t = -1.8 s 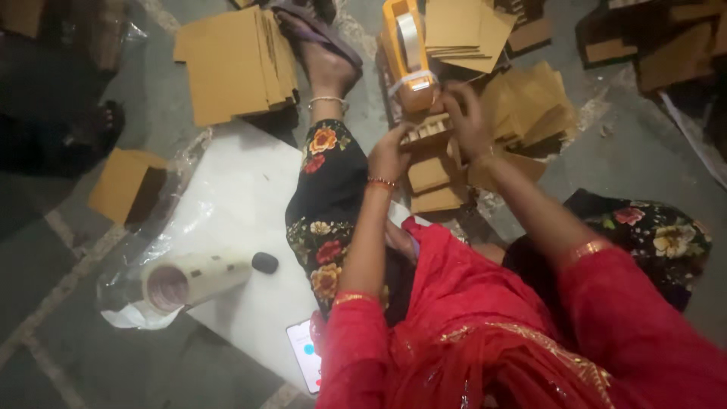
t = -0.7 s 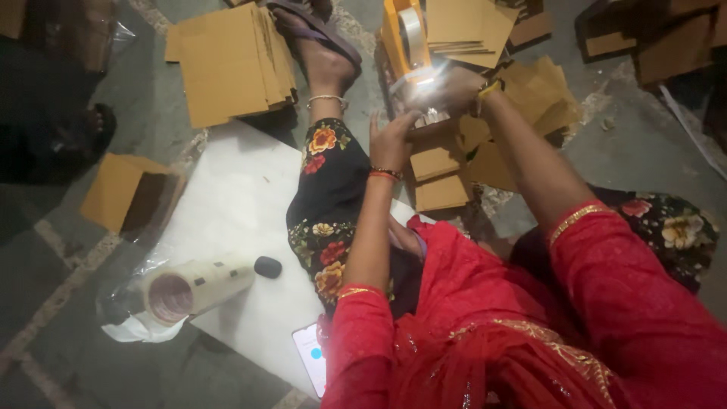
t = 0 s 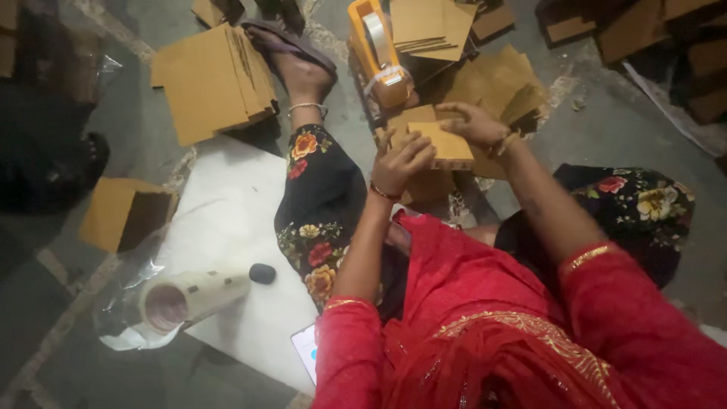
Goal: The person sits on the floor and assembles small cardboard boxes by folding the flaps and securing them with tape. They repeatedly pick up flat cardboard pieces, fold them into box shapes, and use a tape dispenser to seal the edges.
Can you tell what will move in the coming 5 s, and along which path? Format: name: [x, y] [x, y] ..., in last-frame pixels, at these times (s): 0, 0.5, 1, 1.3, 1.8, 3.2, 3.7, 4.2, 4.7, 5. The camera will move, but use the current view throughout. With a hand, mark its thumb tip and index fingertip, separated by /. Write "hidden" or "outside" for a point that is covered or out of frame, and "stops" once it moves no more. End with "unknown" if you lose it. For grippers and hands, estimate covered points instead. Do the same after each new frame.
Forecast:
honeycomb cardboard corner piece: [437, 151] [392, 129] [406, 148] [415, 145] [417, 140] [409, 140] [415, 143] [420, 136] [416, 134] [447, 156]
left hand: [418, 156]/[429, 149] [382, 146]/[353, 140] [393, 147]/[387, 126] [398, 141]/[391, 121] [399, 144]/[394, 120] [393, 143]/[389, 113] [396, 141]/[395, 117] [398, 139]/[396, 117] [391, 141]/[394, 117] [426, 167]/[437, 149]
right hand: [442, 126]/[436, 113] [416, 137]/[430, 109] [410, 115]/[411, 98] [396, 65]/[399, 67] [432, 135]/[443, 120] [417, 136]/[410, 122] [407, 71]/[402, 68] [436, 141]/[444, 133] [396, 103]/[401, 103] [446, 135]/[441, 139]

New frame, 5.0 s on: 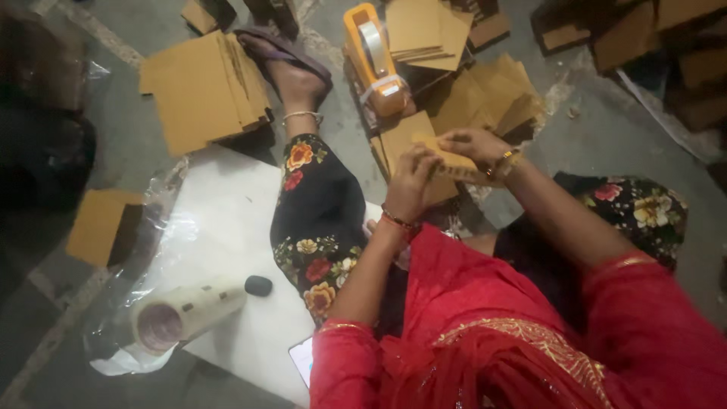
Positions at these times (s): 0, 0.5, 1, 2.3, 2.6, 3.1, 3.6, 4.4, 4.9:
honeycomb cardboard corner piece: [445, 166] [493, 213] hidden hidden hidden hidden hidden hidden hidden
flat brown cardboard sheet: hidden hidden hidden hidden hidden hidden hidden [480, 108] [468, 148]
left hand: [424, 177]/[435, 160] [427, 175]/[426, 163] [423, 169]/[411, 139] [385, 147]/[382, 133] [394, 156]/[376, 131] [397, 139]/[401, 120] [406, 118]/[403, 116] [388, 172]/[394, 153] [393, 170]/[396, 152]
right hand: [443, 144]/[438, 147] [492, 188]/[484, 165] outside [435, 153]/[426, 143] [439, 158]/[430, 144] [441, 162]/[432, 156] [434, 161]/[431, 156] [477, 138]/[483, 127] [484, 136]/[491, 144]

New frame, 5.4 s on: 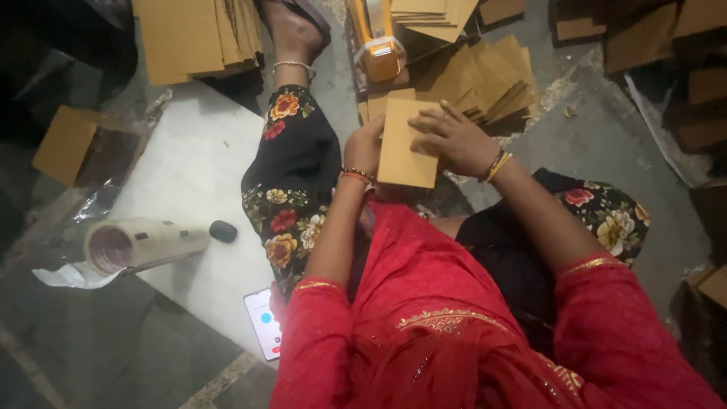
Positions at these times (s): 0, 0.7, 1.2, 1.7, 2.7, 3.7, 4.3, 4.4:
honeycomb cardboard corner piece: [392, 159] [408, 139] [404, 138] [392, 137] [401, 138] [393, 128] [398, 136] [398, 137]
left hand: [394, 136]/[394, 114] [380, 140]/[392, 122] [378, 138]/[388, 114] [375, 122]/[386, 101] [375, 130]/[388, 107] [369, 163]/[348, 173] [377, 131]/[382, 109] [378, 129]/[380, 106]
right hand: [426, 153]/[416, 144] [424, 154]/[431, 109] [408, 138]/[415, 105] [396, 104]/[398, 105] [398, 104]/[406, 104] [420, 118]/[420, 94] [391, 49]/[397, 46] [386, 37]/[391, 46]

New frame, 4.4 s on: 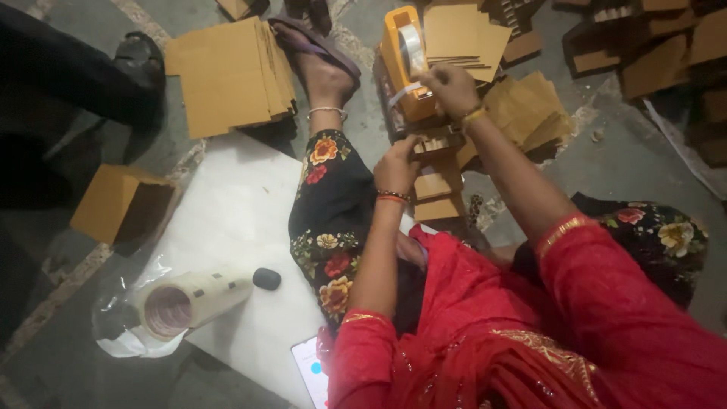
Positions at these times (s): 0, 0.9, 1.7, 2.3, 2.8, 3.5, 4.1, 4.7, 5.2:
honeycomb cardboard corner piece: [436, 167] [438, 163] [447, 162] [443, 151] [449, 149] [458, 153] [490, 197] hidden hidden
left hand: [416, 160]/[418, 139] [417, 159]/[420, 138] [442, 168]/[449, 139] [428, 152]/[433, 130] [429, 152]/[432, 129] [434, 155]/[440, 132] [457, 188]/[462, 173] [436, 179]/[427, 159] [435, 178]/[406, 132]
right hand: [422, 77]/[425, 84] [433, 121]/[441, 118] [452, 171]/[453, 143] [424, 70]/[432, 75] [448, 148]/[459, 151] [446, 125]/[445, 123] [512, 200]/[510, 173] [499, 33]/[503, 23] [535, 70]/[539, 63]

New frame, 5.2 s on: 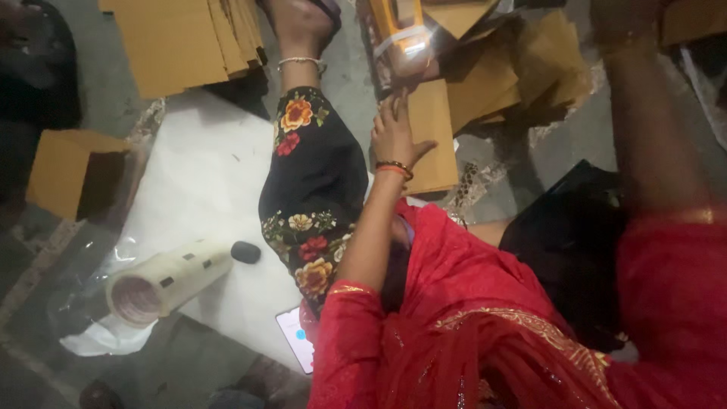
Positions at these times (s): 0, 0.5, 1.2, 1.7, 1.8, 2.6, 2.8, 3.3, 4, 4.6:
honeycomb cardboard corner piece: hidden [445, 141] [451, 173] [445, 174] [445, 175] [443, 149] [444, 146] [443, 145] [444, 147] [444, 157]
flat brown cardboard sheet: hidden hidden hidden hidden hidden [506, 77] [506, 77] [495, 88] [449, 165] [445, 166]
left hand: [433, 145]/[402, 90] [407, 131]/[406, 100] [419, 138]/[410, 86] [416, 108]/[407, 85] [419, 104]/[416, 95] [429, 138]/[427, 114] [426, 136]/[426, 114] [425, 135]/[427, 112] [421, 140]/[428, 120] [431, 153]/[438, 129]
right hand: [566, 13]/[572, 3] [479, 127]/[476, 107] [465, 161]/[445, 145] [452, 160]/[437, 144] [451, 159]/[434, 143] [514, 102]/[532, 91] [509, 106]/[524, 94] [490, 119]/[506, 91] [465, 153]/[480, 121] [450, 164]/[459, 122]

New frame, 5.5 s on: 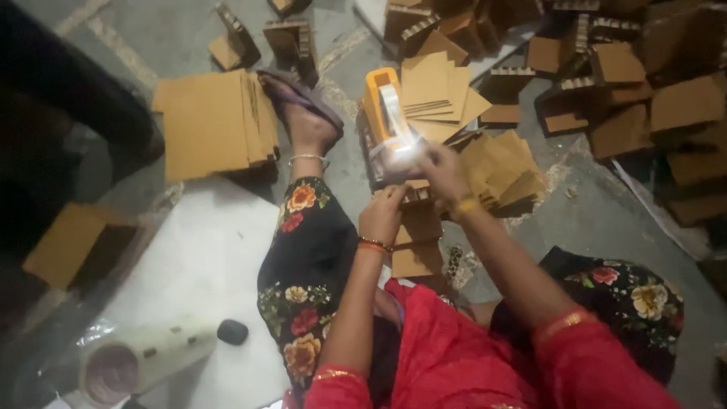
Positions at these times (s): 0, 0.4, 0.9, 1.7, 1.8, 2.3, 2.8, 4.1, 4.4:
honeycomb cardboard corner piece: [418, 216] [422, 211] [421, 214] [391, 194] [406, 196] [416, 217] [415, 213] [434, 212] [418, 219]
left hand: [395, 206]/[406, 188] [398, 205]/[411, 187] [397, 209]/[413, 191] [384, 210]/[357, 198] [391, 213]/[354, 195] [396, 214]/[399, 195] [393, 210]/[399, 190] [412, 226]/[426, 215] [406, 217]/[418, 192]
right hand: [419, 157]/[417, 159] [434, 206]/[444, 191] [431, 183]/[428, 181] [409, 210]/[431, 179] [428, 202]/[434, 176] [430, 209]/[429, 185] [407, 139]/[409, 146] [431, 190]/[429, 182] [434, 214]/[431, 192]

